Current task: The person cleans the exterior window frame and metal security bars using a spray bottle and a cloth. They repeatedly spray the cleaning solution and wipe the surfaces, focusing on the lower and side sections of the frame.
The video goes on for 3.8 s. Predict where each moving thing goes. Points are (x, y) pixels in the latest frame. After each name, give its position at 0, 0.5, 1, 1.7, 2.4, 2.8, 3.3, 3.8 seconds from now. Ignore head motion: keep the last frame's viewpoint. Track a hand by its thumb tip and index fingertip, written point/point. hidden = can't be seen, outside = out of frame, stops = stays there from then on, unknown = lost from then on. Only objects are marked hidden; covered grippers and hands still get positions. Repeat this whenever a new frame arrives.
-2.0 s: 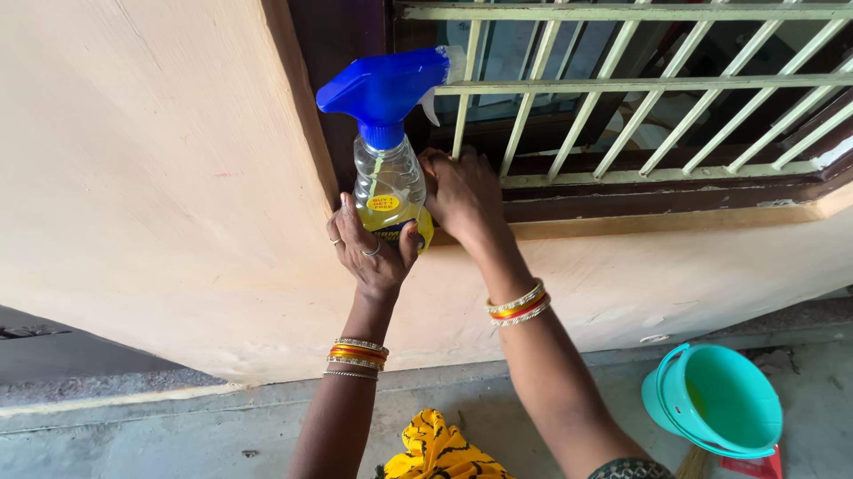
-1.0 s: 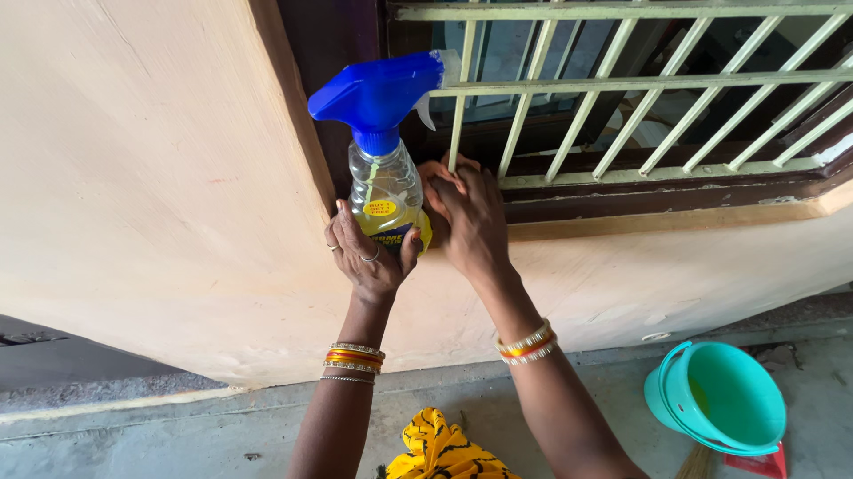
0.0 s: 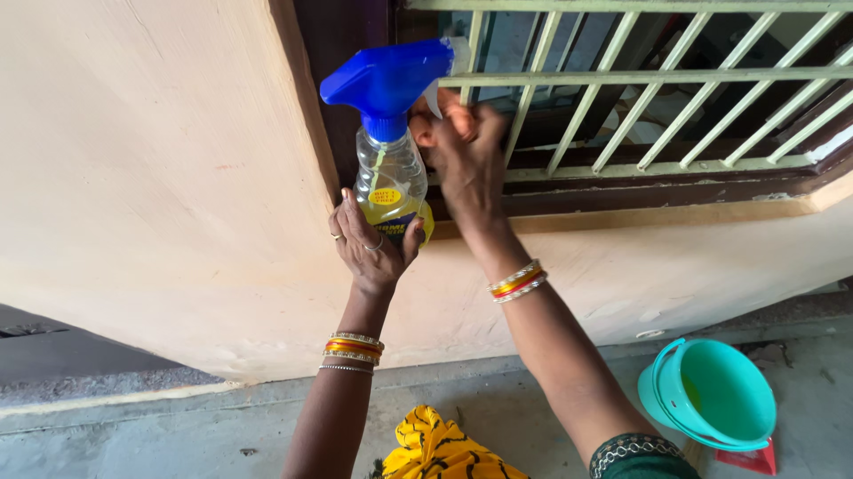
orange cleaning cloth: (445, 120) (439, 142) (438, 142) (436, 147) (447, 164) (439, 145) (440, 156) (444, 154)
right hand: (436, 125)/(436, 121) (432, 179)/(436, 162) (426, 173)/(435, 168) (425, 182)/(435, 178) (432, 181)/(435, 162) (425, 171)/(434, 163) (437, 178)/(431, 162) (432, 175)/(430, 162)

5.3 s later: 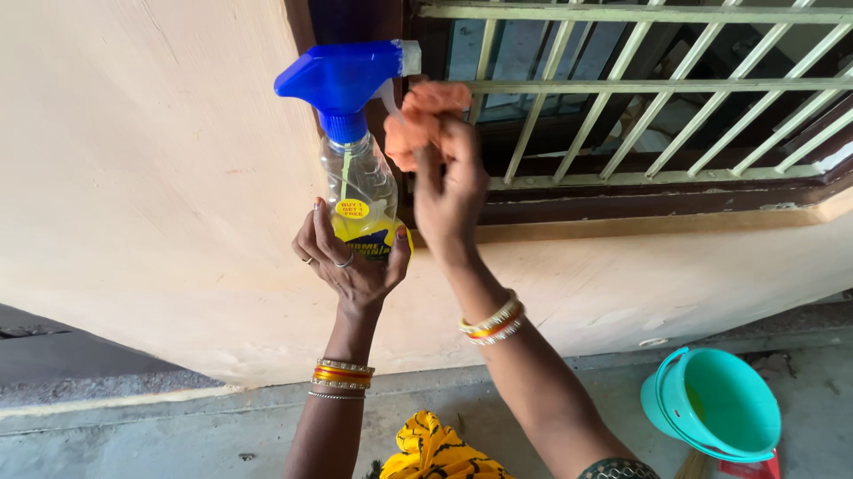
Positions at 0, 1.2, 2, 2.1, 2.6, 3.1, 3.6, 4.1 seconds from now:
clear spray bottle with blue trigger head: (350, 156) (366, 141) (374, 152) (370, 148) (354, 149) (355, 147) stops
orange cleaning cloth: (422, 122) (444, 128) (435, 155) (423, 153) (411, 150) (414, 151) (414, 147) (415, 144)
left hand: (400, 224)/(321, 202) (408, 211)/(329, 184) (417, 218)/(335, 189) (417, 218)/(334, 190) (409, 216)/(320, 194) stops
right hand: (425, 146)/(429, 132) (444, 147)/(450, 138) (421, 191)/(419, 175) (417, 185)/(418, 174) (415, 185)/(421, 177) (423, 187)/(429, 177) (423, 174)/(424, 167) (410, 175)/(423, 171)

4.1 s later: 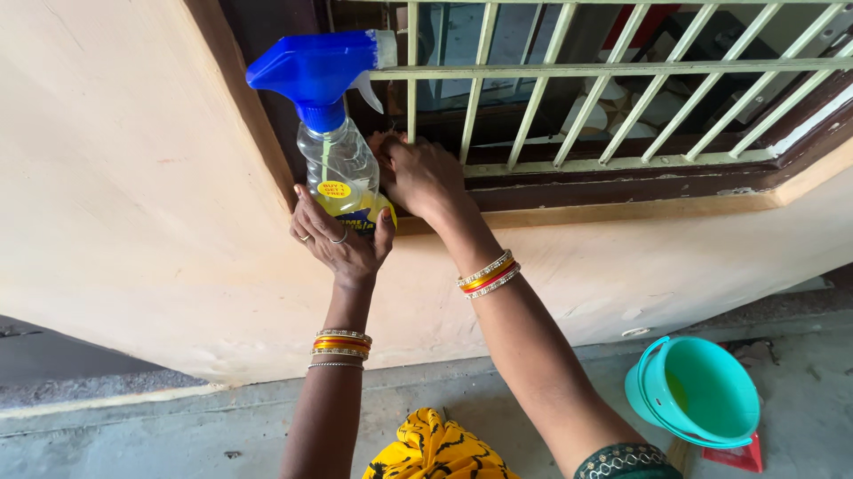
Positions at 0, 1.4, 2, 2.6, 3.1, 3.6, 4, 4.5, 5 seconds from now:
orange cleaning cloth: (389, 142) (425, 138) (416, 142) (411, 153) (407, 152) (410, 153) (414, 170) (422, 184) (399, 130)
right hand: (385, 172)/(398, 168) (407, 171)/(429, 146) (398, 177)/(387, 145) (401, 181)/(383, 155) (404, 179)/(389, 150) (418, 168)/(399, 146) (394, 195)/(401, 166) (411, 221)/(408, 201) (409, 137)/(384, 130)

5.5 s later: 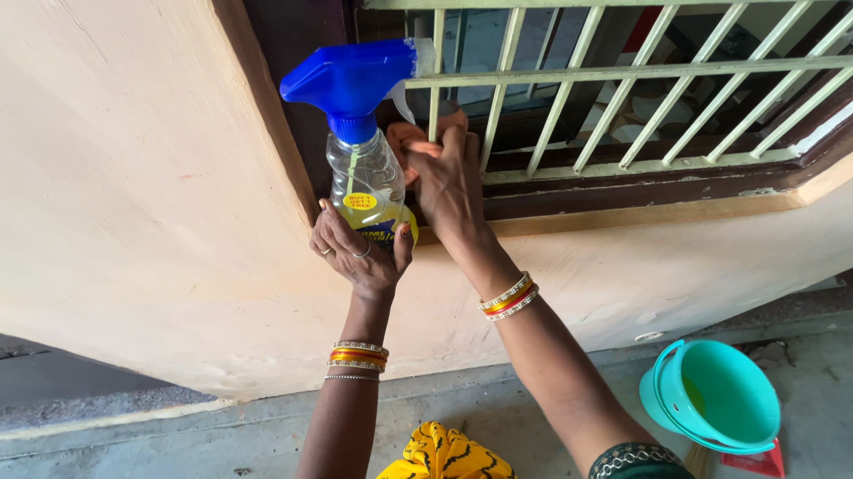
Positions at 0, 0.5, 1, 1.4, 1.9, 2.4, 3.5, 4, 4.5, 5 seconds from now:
orange cleaning cloth: (424, 140) (429, 154) (428, 123) (418, 144) (423, 149) (440, 168) (442, 175) (430, 130) (440, 111) (434, 153)
right hand: (424, 158)/(411, 153) (417, 169)/(440, 148) (414, 132)/(430, 122) (423, 181)/(417, 167) (411, 168)/(414, 158) (432, 179)/(427, 169) (454, 197)/(443, 198) (418, 144)/(427, 121) (442, 128)/(453, 105) (437, 191)/(427, 180)

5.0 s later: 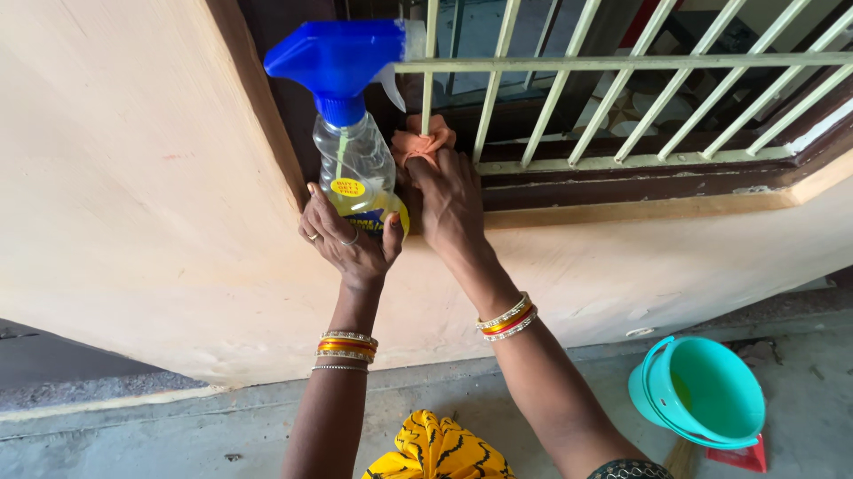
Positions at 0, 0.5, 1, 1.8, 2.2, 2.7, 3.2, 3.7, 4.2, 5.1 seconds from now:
clear spray bottle with blue trigger head: (348, 136) (343, 134) (345, 134) (345, 132) (342, 135) (333, 133) (404, 132) (406, 127) (404, 118) (403, 117)
orange cleaning cloth: (422, 141) (407, 102) (420, 152) (408, 135) (450, 156) (459, 147) (454, 121) (453, 124) (455, 137) (470, 167)
left hand: (395, 211)/(313, 189) (393, 210)/(309, 188) (394, 211)/(313, 188) (394, 211)/(313, 188) (393, 210)/(309, 185) (396, 199)/(305, 188) (450, 200)/(368, 183) (450, 203)/(371, 178) (448, 197)/(371, 175) (447, 196)/(372, 177)
right hand: (426, 181)/(415, 169) (397, 125)/(399, 104) (432, 183)/(413, 161) (427, 182)/(408, 165) (457, 178)/(447, 174) (437, 183)/(454, 172) (461, 133)/(465, 108) (464, 137)/(470, 94) (480, 177)/(455, 134) (472, 191)/(468, 151)

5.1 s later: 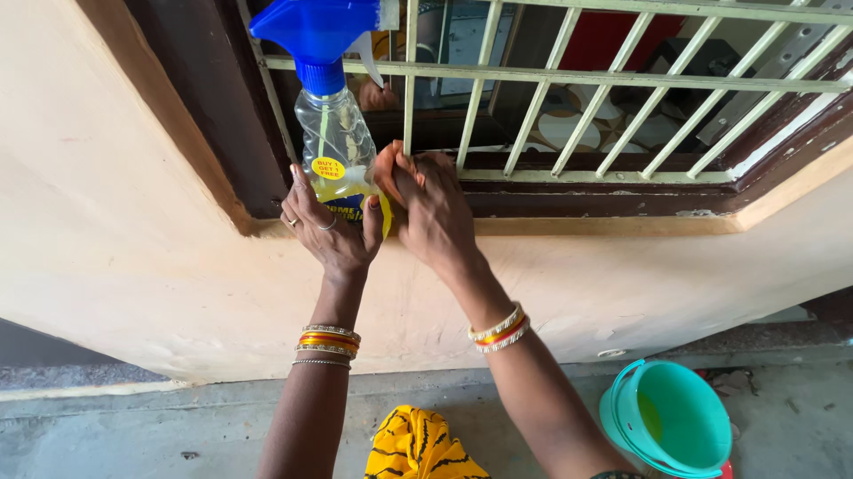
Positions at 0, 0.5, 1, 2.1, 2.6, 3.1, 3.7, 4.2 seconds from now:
orange cleaning cloth: (400, 169) (403, 167) (403, 169) (390, 125) (390, 137) stops
right hand: (402, 193)/(397, 153) (397, 195)/(398, 155) (408, 195)/(395, 168) (386, 167)/(382, 129) (384, 165)/(381, 146) (382, 167)/(385, 147) (381, 171)/(383, 150) (386, 178)/(393, 173)

